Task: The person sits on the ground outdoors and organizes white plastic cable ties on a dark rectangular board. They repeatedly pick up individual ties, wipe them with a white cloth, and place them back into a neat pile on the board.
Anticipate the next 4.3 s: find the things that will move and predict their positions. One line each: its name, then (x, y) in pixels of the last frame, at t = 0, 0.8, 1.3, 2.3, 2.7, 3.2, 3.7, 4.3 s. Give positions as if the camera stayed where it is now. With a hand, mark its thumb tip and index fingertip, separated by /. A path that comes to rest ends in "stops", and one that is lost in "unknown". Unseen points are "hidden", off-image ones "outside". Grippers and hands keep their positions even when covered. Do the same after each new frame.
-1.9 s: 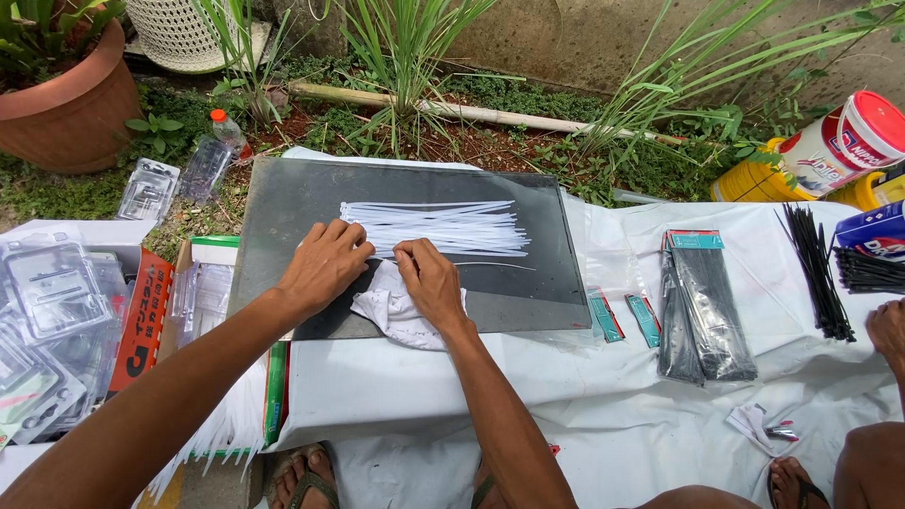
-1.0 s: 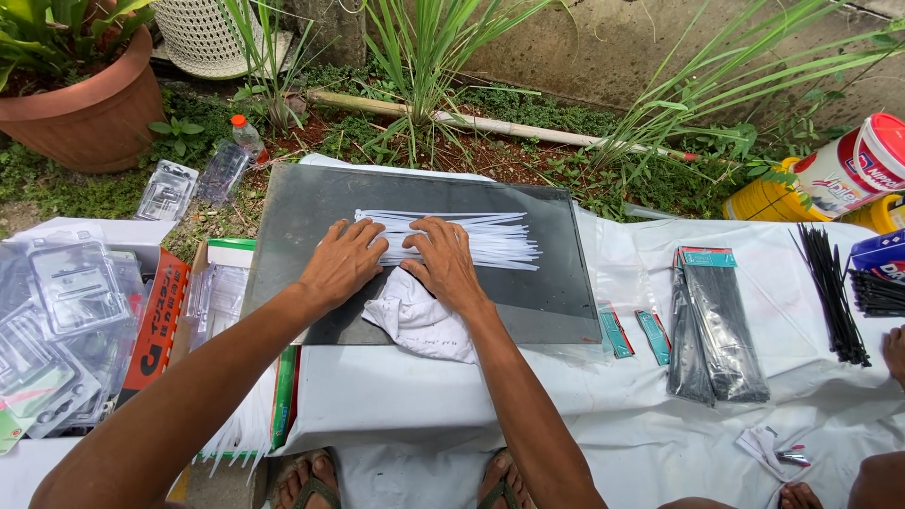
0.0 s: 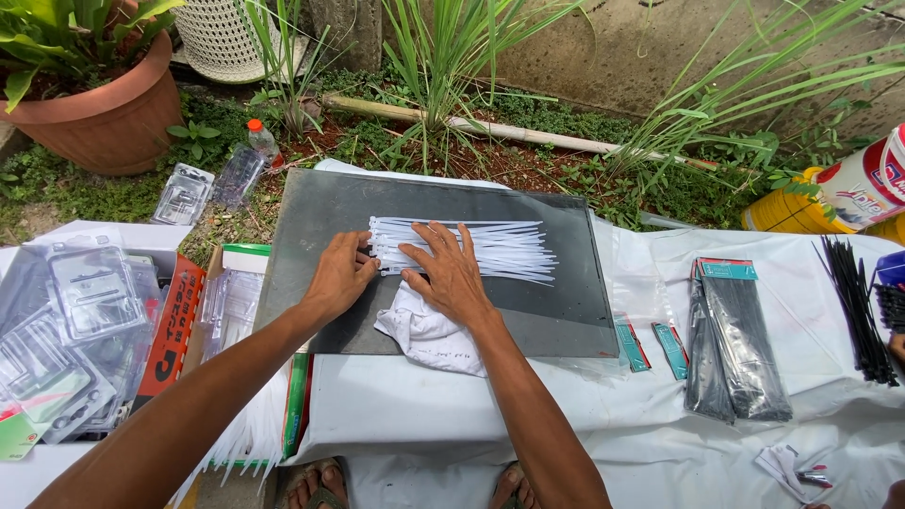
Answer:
bundle of white cable ties: (460, 249) (460, 250) (462, 249) (459, 245) (462, 237) (461, 225) (450, 241) (461, 238)
white cloth: (428, 332) (428, 332) (428, 332) (428, 332) (428, 332) (428, 332) (428, 332) (439, 349)
left hand: (376, 263)/(368, 236) (397, 287)/(400, 249) (385, 277)/(398, 270) (393, 264)/(400, 225) (390, 249)/(400, 226) (401, 239)/(398, 204) (299, 238)/(293, 227) (237, 420)/(221, 402)
right hand: (403, 270)/(401, 250) (427, 277)/(433, 240) (431, 276)/(435, 246) (438, 269)/(436, 219) (439, 249)/(435, 223) (436, 244)/(433, 214) (422, 275)/(427, 247) (416, 331)/(433, 319)

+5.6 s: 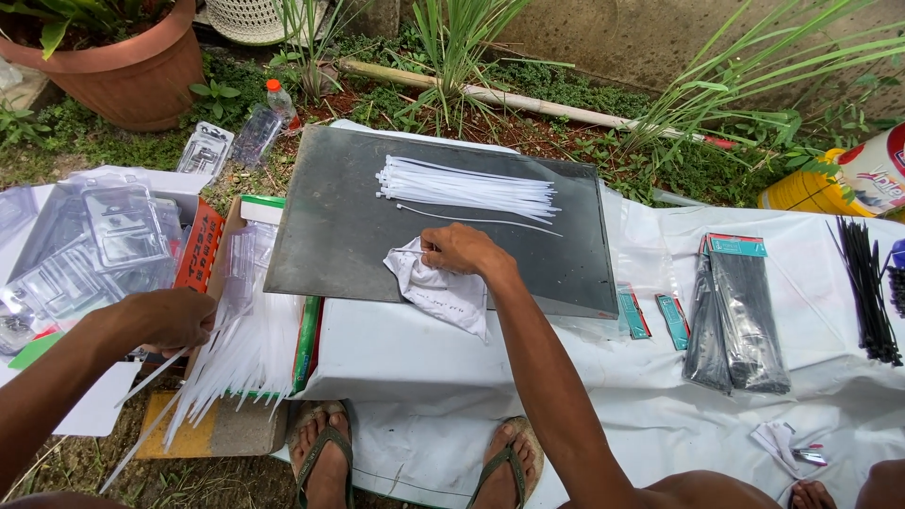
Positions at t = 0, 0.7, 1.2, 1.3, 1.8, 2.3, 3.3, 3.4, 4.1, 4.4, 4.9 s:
white cloth: (438, 286) (416, 267) (371, 247) (370, 249) (379, 249) (370, 252) (374, 273) (372, 256) (355, 267) (370, 268) (380, 279)
white cable tie: (163, 368) (249, 244) (352, 238) (354, 233) (390, 233) (434, 309) (407, 267) (408, 263) (401, 254) (398, 243) (387, 244)
left hand: (200, 338)/(201, 340) (229, 269)/(233, 273) (355, 297)/(361, 291) (358, 303)/(362, 297) (314, 216)/(310, 203) (336, 228)/(332, 239) (332, 228)/(326, 246) (330, 225)/(325, 240) (332, 228)/(325, 246) (331, 236)/(331, 232) (340, 252)/(336, 251)
right hand: (427, 257)/(431, 258) (404, 218)/(406, 222) (378, 212)/(382, 216) (370, 214)/(374, 206) (364, 211)/(371, 191) (341, 237)/(346, 205) (347, 239)/(348, 226) (345, 237)/(350, 204) (342, 238)/(347, 242) (347, 232)/(349, 240) (351, 246)/(364, 255)

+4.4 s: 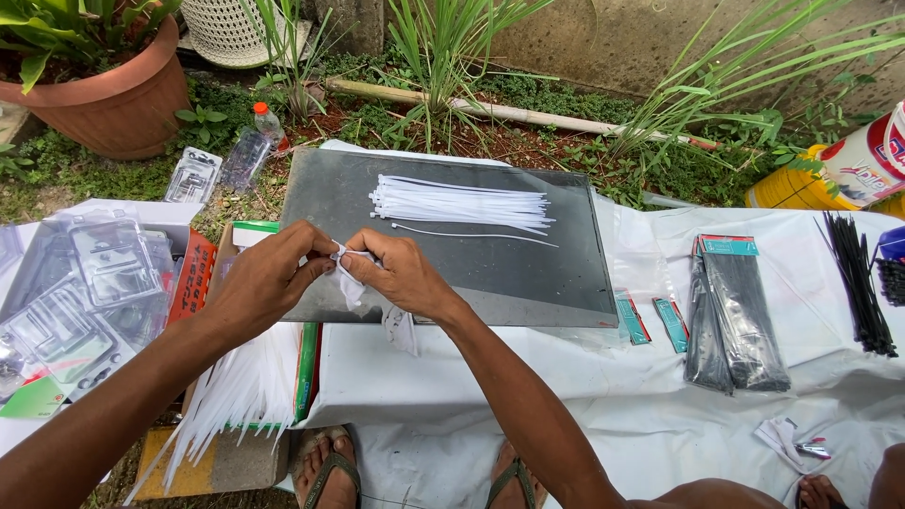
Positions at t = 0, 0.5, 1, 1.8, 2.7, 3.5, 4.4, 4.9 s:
white cloth: (368, 290) (379, 301) (371, 290) (354, 281) (395, 288) (380, 302) (398, 295) (395, 299)
white cable tie: (396, 266) (385, 267) (391, 264) (397, 271) (433, 266) (438, 289) (436, 276) (433, 278)
left hand: (327, 262)/(327, 258) (338, 277)/(333, 277) (329, 265)/(323, 266) (330, 263)/(332, 278) (324, 254)/(319, 271) (343, 264)/(329, 277) (324, 263)/(318, 274) (321, 271)/(321, 276)
right hand: (344, 259)/(346, 265) (349, 273)/(363, 280) (348, 261)/(355, 261) (344, 266)/(353, 269) (371, 257)/(373, 257) (353, 273)/(359, 276) (372, 270)/(380, 271) (368, 273)/(379, 275)

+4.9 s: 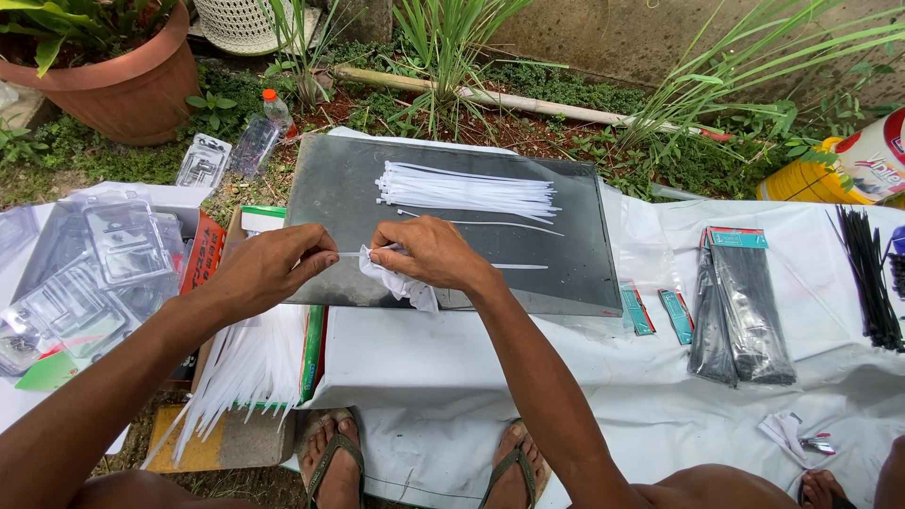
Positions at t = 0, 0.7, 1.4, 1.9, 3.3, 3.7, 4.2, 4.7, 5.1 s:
white cloth: (400, 281) (387, 284) (425, 272) (379, 280) (366, 277) (424, 264) (517, 256) (388, 222) (352, 210)
white cable tie: (438, 262) (445, 269) (424, 249) (437, 280) (414, 287) (416, 232) (384, 211) (433, 215) (417, 226)
left hand: (328, 252)/(328, 258) (339, 261)/(340, 259) (321, 255)/(310, 253) (348, 256)/(343, 250) (343, 243)/(339, 238) (310, 226)/(304, 216) (220, 220)/(216, 218) (336, 210)/(329, 211) (343, 220)/(337, 224)
right hand: (374, 255)/(384, 257) (365, 261)/(375, 264) (403, 247)/(409, 250) (358, 248)/(362, 252) (354, 247)/(363, 256) (400, 230)/(412, 240) (499, 216)/(504, 229) (342, 204)/(339, 196) (355, 226)/(354, 218)

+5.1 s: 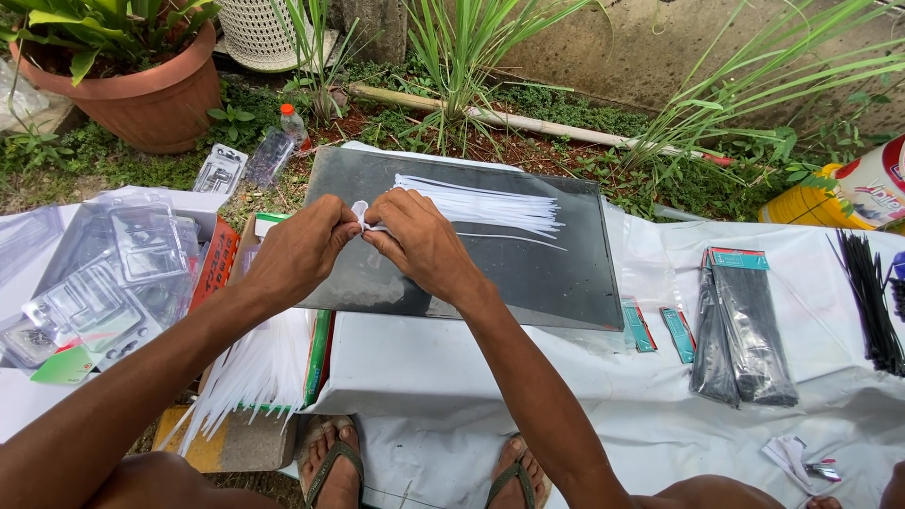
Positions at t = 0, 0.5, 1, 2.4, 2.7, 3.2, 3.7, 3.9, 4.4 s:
white cloth: (363, 216) (369, 230) (376, 251) (405, 276) (411, 277) (467, 266) (543, 235) (502, 187) (363, 225)
white cable tie: (424, 233) (413, 245) (426, 232) (435, 243) (418, 243) (424, 230) (362, 168) (378, 188) (418, 211)
left hand: (354, 226)/(348, 230) (357, 236)/(349, 241) (348, 232)/(344, 235) (363, 245)/(361, 243) (362, 256)/(355, 248) (287, 216)/(281, 217) (234, 201)/(230, 198) (288, 222)/(280, 215) (354, 219)/(344, 218)
right hand: (366, 231)/(365, 223) (367, 236)/(375, 237) (377, 230)/(365, 234) (375, 241)/(377, 248) (368, 254)/(378, 256) (442, 235)/(449, 243) (533, 186)/(526, 191) (521, 121)/(508, 121) (359, 224)/(355, 197)

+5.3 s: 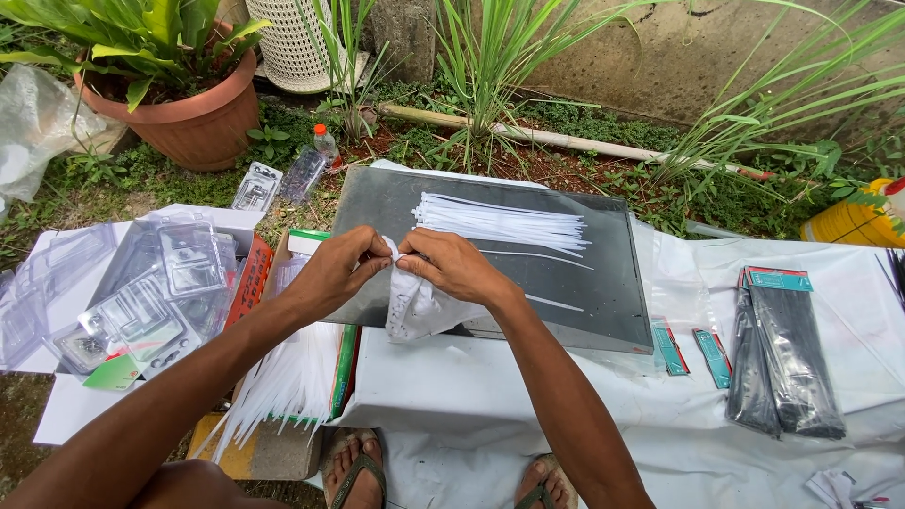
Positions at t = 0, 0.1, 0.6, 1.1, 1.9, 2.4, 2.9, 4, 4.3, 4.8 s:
white cloth: (421, 301) (436, 300) (429, 296) (476, 295) (509, 205) (394, 222) (403, 242) (440, 277) (515, 284) (578, 237)
white cable tie: (488, 286) (481, 275) (455, 259) (448, 256) (435, 212) (477, 250) (453, 282) (417, 204) (444, 240) (428, 223)
left hand: (386, 261)/(384, 257) (374, 259)/(372, 253) (367, 258)/(367, 251) (337, 258)/(337, 251) (340, 246)/(333, 248) (385, 226)/(383, 230) (393, 244)/(391, 247) (353, 230)/(347, 225) (328, 229)/(323, 219) (315, 227)/(308, 224)
right hand: (397, 260)/(405, 264) (413, 258)/(424, 262) (415, 258)/(422, 260) (452, 252)/(464, 256) (541, 161)/(540, 161) (402, 237)/(397, 206) (403, 245)/(413, 243) (448, 234)/(451, 250) (486, 244)/(494, 250) (562, 195)/(568, 200)

